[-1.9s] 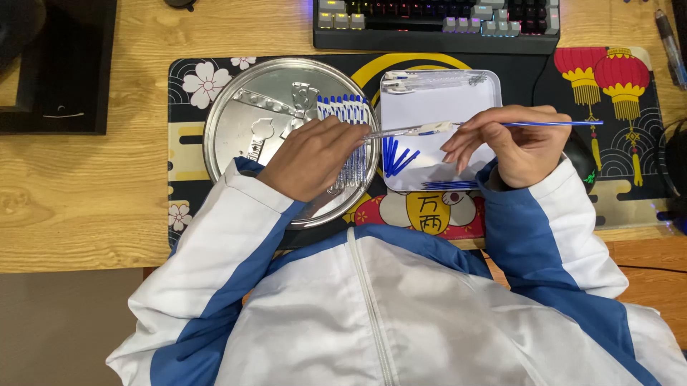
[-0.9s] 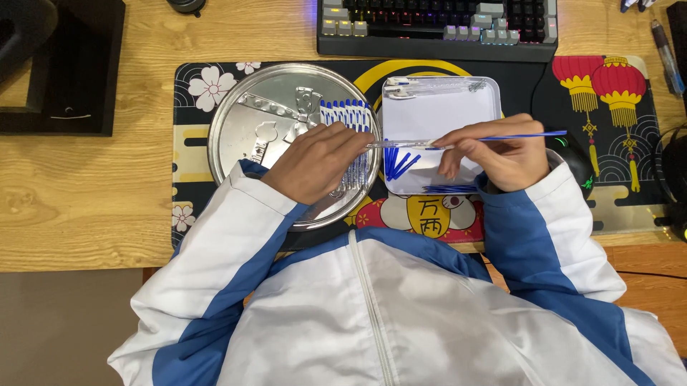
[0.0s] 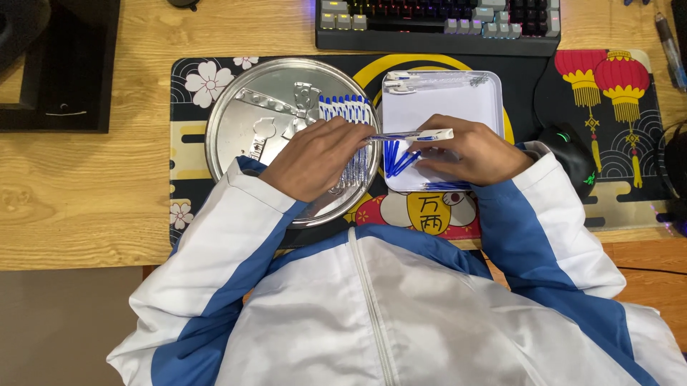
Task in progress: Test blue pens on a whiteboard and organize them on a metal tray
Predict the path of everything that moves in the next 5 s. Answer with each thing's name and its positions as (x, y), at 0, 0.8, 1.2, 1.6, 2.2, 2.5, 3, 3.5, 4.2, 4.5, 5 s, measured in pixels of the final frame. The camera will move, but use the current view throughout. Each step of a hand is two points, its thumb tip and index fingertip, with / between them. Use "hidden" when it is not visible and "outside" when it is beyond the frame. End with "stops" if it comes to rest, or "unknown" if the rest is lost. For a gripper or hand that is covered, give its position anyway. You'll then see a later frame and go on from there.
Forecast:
clear pen barrel with white clip: (408, 136) (410, 141) (410, 142) (411, 142) (411, 143) (410, 141) (403, 126) (402, 130) (415, 149) (417, 152) (417, 156)
blue pen plunger: (408, 162) (402, 166) (402, 169) (410, 160) (441, 154) (444, 130) (485, 110) (470, 123) (476, 155) (477, 162) (442, 161)
left hand: (361, 146)/(373, 137) (360, 147)/(369, 141) (360, 148)/(369, 142) (360, 149)/(369, 141) (360, 148)/(369, 142) (359, 148)/(368, 140) (342, 143)/(357, 131) (332, 147)/(359, 130) (339, 158)/(371, 136) (358, 150)/(378, 138) (366, 155)/(381, 145)
right hand: (422, 162)/(415, 146) (417, 161)/(419, 152) (414, 162)/(415, 155) (426, 155)/(424, 144) (436, 154)/(435, 139) (438, 148)/(437, 122) (474, 114)/(471, 110) (451, 125)/(446, 119) (445, 170)/(433, 143) (504, 169)/(424, 151) (466, 168)/(438, 156)

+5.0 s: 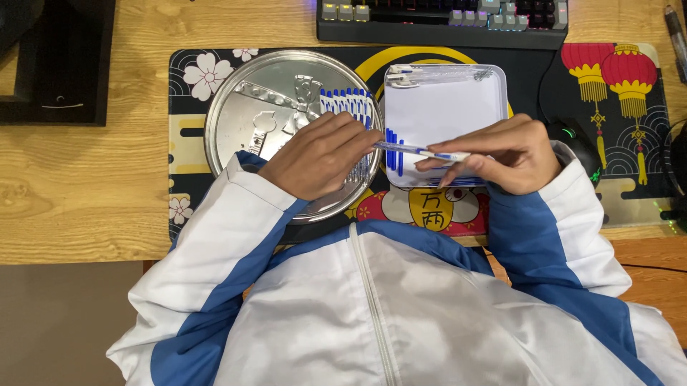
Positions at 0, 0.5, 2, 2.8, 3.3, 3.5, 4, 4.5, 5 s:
clear pen barrel with white clip: (420, 151) (424, 151) (321, 124) (323, 128) (324, 132) (322, 111) stops
clear pen barrel with white clip: hidden hidden (428, 83) (428, 83) (427, 83) (426, 83) (432, 98) (441, 130) (415, 159)
left hand: (368, 150)/(383, 140) (372, 154)/(388, 138) (324, 143)/(314, 92) (328, 130)/(316, 129) (326, 129)/(314, 130) (325, 126)/(313, 137) (323, 118)/(311, 137) (320, 114)/(311, 145) (370, 160)/(386, 136)
right hand: (470, 164)/(441, 151) (419, 157)/(419, 149) (441, 117)/(426, 99) (431, 126)/(426, 91) (432, 125)/(434, 89) (432, 123)/(431, 88) (430, 124)/(431, 89) (433, 125)/(442, 119) (408, 165)/(408, 152)

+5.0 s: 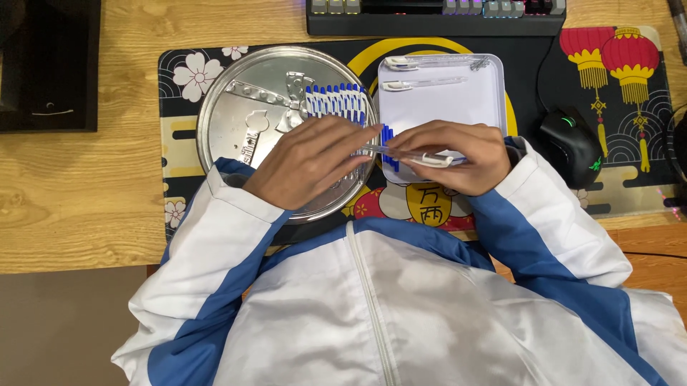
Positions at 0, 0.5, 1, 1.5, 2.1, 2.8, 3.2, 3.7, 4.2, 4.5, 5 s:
clear pen barrel with white clip: (408, 155) (412, 163) (390, 145) (396, 145) (395, 145) (397, 145) (396, 147) (388, 134) (386, 125) (388, 132) (385, 127)
small metal spring: hidden hidden hidden hidden hidden hidden (485, 74) (450, 112) (428, 114) hidden hidden
left hand: (363, 158)/(378, 133) (370, 170)/(385, 155) (361, 154)/(371, 140) (363, 153)/(373, 141) (362, 155)/(372, 141) (361, 156)/(371, 141) (362, 157)/(372, 143) (359, 149)/(368, 135) (352, 141)/(363, 130) stops
right hand: (402, 161)/(401, 149) (405, 169)/(397, 159) (503, 68)/(493, 56) (495, 70)/(500, 54) (484, 76)/(491, 59) (485, 78)/(490, 62) (487, 77)/(497, 70) (451, 100)/(448, 93) (439, 110)/(437, 115) (436, 124)/(431, 123) (441, 172)/(439, 158)

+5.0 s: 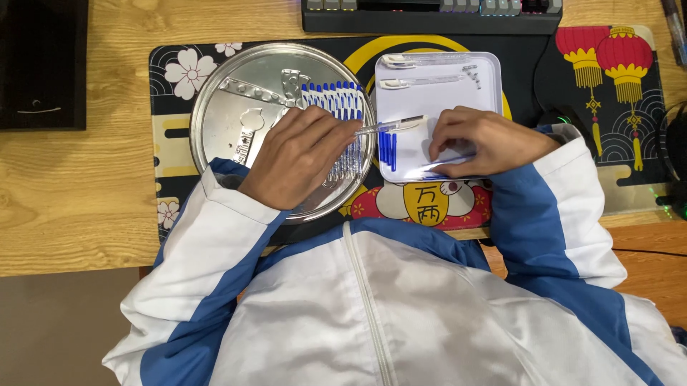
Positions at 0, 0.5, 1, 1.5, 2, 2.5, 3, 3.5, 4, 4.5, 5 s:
clear pen barrel with white clip: (383, 128) (384, 129) (384, 130) (385, 132) (387, 133) (389, 134) (387, 131) (384, 130) (345, 104) (378, 130) (387, 137)
thin blue ink refill: (456, 160) (458, 161) (460, 133) (501, 114) (504, 115) (460, 125) (457, 119) (452, 120) (410, 126) (368, 133) (375, 139)
blue pen plunger: (394, 152) (394, 152) (394, 152) (394, 152) (394, 152) (394, 152) (401, 167) (431, 134) (465, 106) (477, 110) (461, 117)
left hand: (350, 140)/(365, 126) (351, 141)/(361, 129) (349, 142)/(358, 128) (350, 142)/(361, 132) (350, 143)/(363, 132) (352, 143)/(363, 132) (351, 141)/(363, 131) (351, 141)/(362, 131) (346, 135)/(356, 121) (362, 144)/(352, 131) (363, 145)/(354, 135)
right hand: (439, 172)/(437, 158) (439, 175)/(438, 166) (469, 123)/(449, 124) (477, 109)/(454, 135) (481, 109)/(461, 134) (415, 162)/(408, 90) (409, 161)/(402, 151) (438, 140)/(441, 129) (454, 115)/(454, 104) (470, 110)/(466, 110) (459, 119)/(452, 115)

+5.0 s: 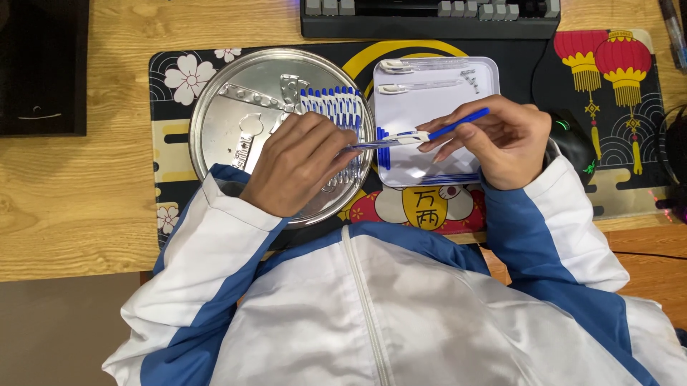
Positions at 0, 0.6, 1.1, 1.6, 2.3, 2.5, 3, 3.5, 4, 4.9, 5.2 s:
clear pen barrel with white clip: (384, 143) (384, 149) (391, 147) (388, 163) (393, 164) (399, 163) (281, 110) (291, 123) (298, 129) (299, 133) (292, 111)
clear pen barrel with white clip: (419, 87) (419, 87) (419, 87) (419, 87) (419, 87) (419, 87) (419, 87) (419, 87) (419, 87) (420, 87) (438, 106)
blue pen plunger: (458, 123) (453, 151) (446, 148) (412, 166) hidden hidden hidden hidden hidden hidden hidden
left hand: (361, 151)/(352, 140) (349, 150)/(358, 138) (356, 151)/(363, 142) (355, 153)/(363, 147) (360, 161)/(371, 151) (362, 162)/(371, 151) (292, 127)/(273, 87) (300, 138)/(288, 109) (308, 140)/(293, 131) (309, 123)/(299, 103) (306, 120)/(303, 98)
right hand: (457, 125)/(449, 121) (437, 162)/(433, 154) (430, 157)/(416, 145) (433, 175)/(393, 156) (408, 170)/(388, 153) (410, 163)/(393, 149) (454, 100)/(449, 66) (454, 100)/(442, 77) (451, 103)/(440, 89) (440, 115)/(436, 98) (449, 114)/(449, 101)

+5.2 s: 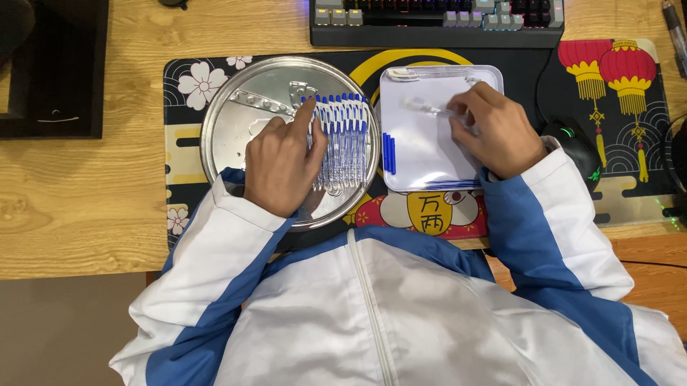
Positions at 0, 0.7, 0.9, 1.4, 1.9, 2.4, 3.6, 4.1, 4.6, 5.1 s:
clear pen barrel with white clip: (442, 112) (476, 119) (429, 167) (415, 149) (399, 111) (400, 108) (402, 129) (400, 130) (400, 134) (403, 142)
small metal spring: hidden hidden hidden hidden (481, 98) (485, 93) (457, 124) (457, 130) (454, 136) (452, 145)
left hand: (313, 124)/(310, 103) (349, 139)/(356, 111) (372, 173)/(386, 158) (356, 160)/(369, 147) (348, 139)/(349, 119) (348, 134)/(350, 118) (350, 140)/(352, 125) (347, 142)/(351, 125) (347, 141)/(352, 127) (348, 147)/(361, 135)
right hand: (453, 120)/(453, 107) (442, 120)/(425, 105) (404, 174)/(391, 162) (447, 126)/(437, 113) (487, 96)/(494, 85) (488, 102)/(497, 104) (466, 129)/(468, 128) (467, 133)/(468, 134) (465, 138)/(466, 138) (458, 141)/(448, 148)

